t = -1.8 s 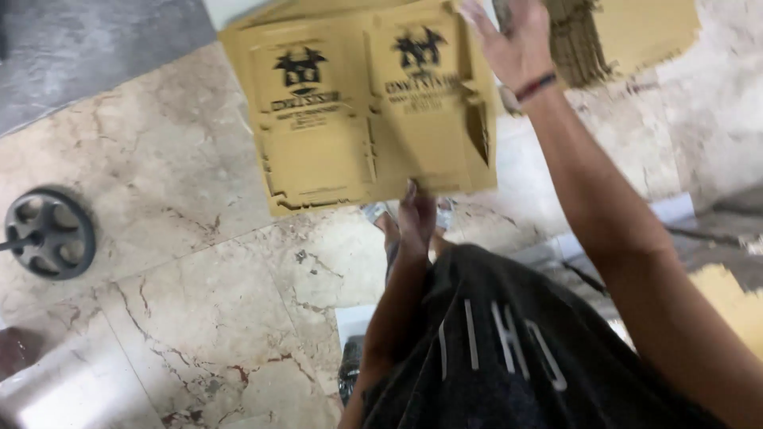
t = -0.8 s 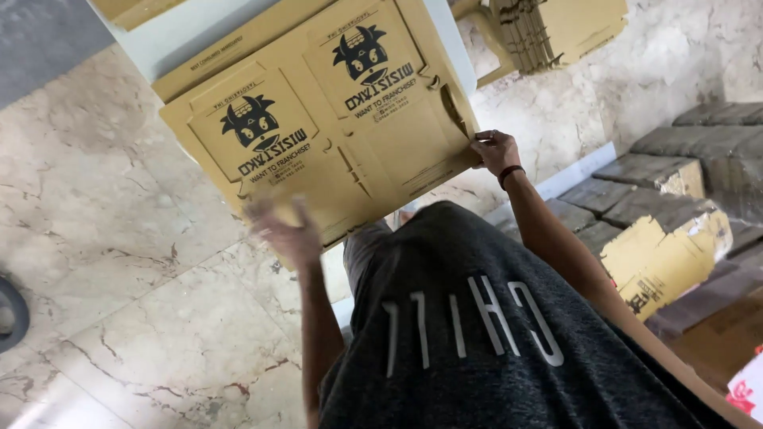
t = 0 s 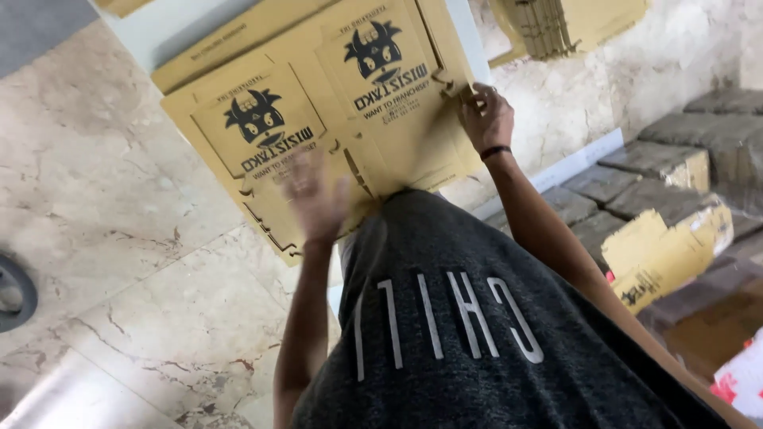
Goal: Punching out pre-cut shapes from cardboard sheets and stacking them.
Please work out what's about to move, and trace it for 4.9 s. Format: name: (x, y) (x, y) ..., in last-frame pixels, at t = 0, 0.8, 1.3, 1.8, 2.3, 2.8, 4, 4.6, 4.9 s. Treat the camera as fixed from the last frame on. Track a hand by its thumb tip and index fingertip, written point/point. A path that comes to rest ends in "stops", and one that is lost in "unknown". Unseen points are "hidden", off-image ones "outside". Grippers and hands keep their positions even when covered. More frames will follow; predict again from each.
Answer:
large pre-cut printed cardboard sheet: (328, 124) (338, 122) (338, 132) (345, 133) (354, 129) (333, 136) (345, 134) (354, 135) (344, 132)
printed cardboard box cutout: (393, 101) (399, 99) (402, 104) (396, 105) (404, 105) (393, 118) (396, 110) (409, 111) (406, 110)
left hand: (339, 175)/(305, 149) (373, 145)/(349, 112) (406, 110)/(403, 83) (467, 137)/(425, 94) (456, 140)/(434, 94) (441, 153)/(439, 101) (444, 159)/(443, 103) (417, 153)/(437, 115) (403, 180)/(439, 147)
right hand: (466, 98)/(472, 83) (465, 77)/(477, 50) (484, 162)/(479, 162) (474, 153)/(474, 155) (479, 153)/(483, 163) (467, 155)/(469, 150) (461, 153)/(475, 171) (488, 150)/(472, 167) (412, 189)/(407, 208)

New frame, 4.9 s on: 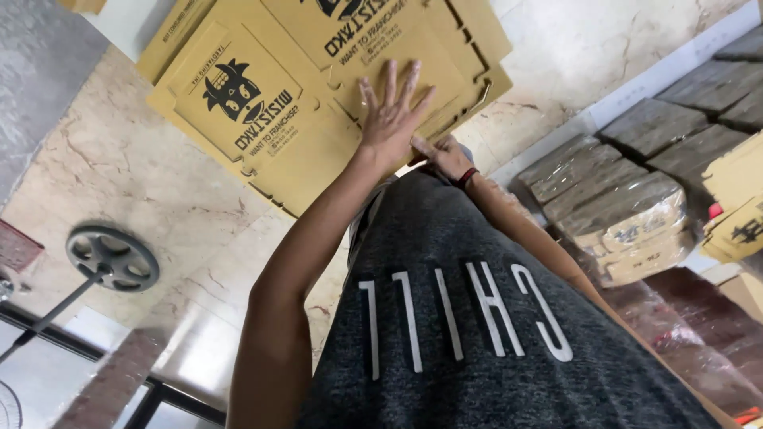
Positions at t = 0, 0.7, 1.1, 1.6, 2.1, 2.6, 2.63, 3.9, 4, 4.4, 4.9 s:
large pre-cut printed cardboard sheet: (324, 89) (324, 103) (324, 103) (321, 97) (316, 88) (313, 94) (312, 92) (317, 78) (313, 74) (323, 93) (322, 84)
printed cardboard box cutout: (391, 48) (383, 73) (384, 75) (376, 77) (371, 69) (368, 72) (367, 69) (393, 40) (388, 33) (386, 38) (377, 42)
left hand: (399, 134)/(436, 87) (399, 137)/(430, 90) (398, 136)/(434, 93) (396, 126)/(430, 91) (387, 142)/(425, 93) (383, 138)/(427, 95) (380, 134)/(427, 96) (485, 106)/(461, 118) (494, 104)/(470, 120) (494, 131)/(473, 141) (483, 136)/(467, 142)
right hand: (413, 142)/(414, 164) (407, 141)/(407, 165) (410, 142)/(421, 169) (386, 158)/(398, 183) (390, 144)/(403, 174) (389, 146)/(400, 176) (390, 147)/(401, 178) (505, 65)/(510, 50) (502, 64)/(505, 54) (493, 72)/(499, 65) (478, 100)/(473, 95)

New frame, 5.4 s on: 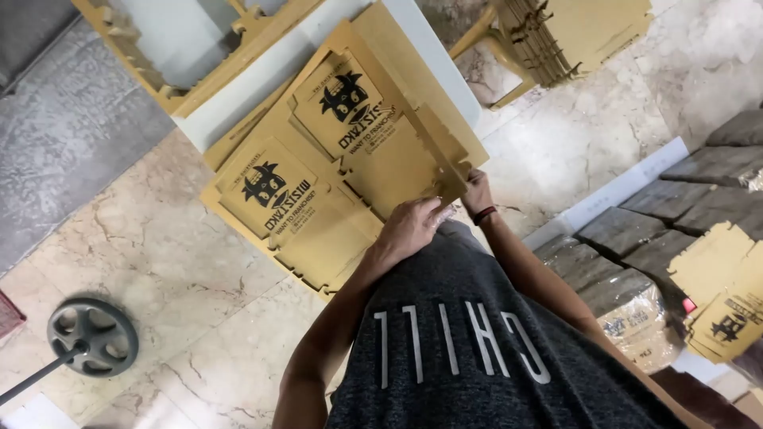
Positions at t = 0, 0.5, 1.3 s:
printed cardboard box cutout: (379, 141) (512, 113) outside
left hand: (451, 214)/(442, 215) (460, 214)/(451, 202) (474, 227)/(462, 225)
right hand: (447, 170)/(448, 179) (585, 136)/(584, 145) outside

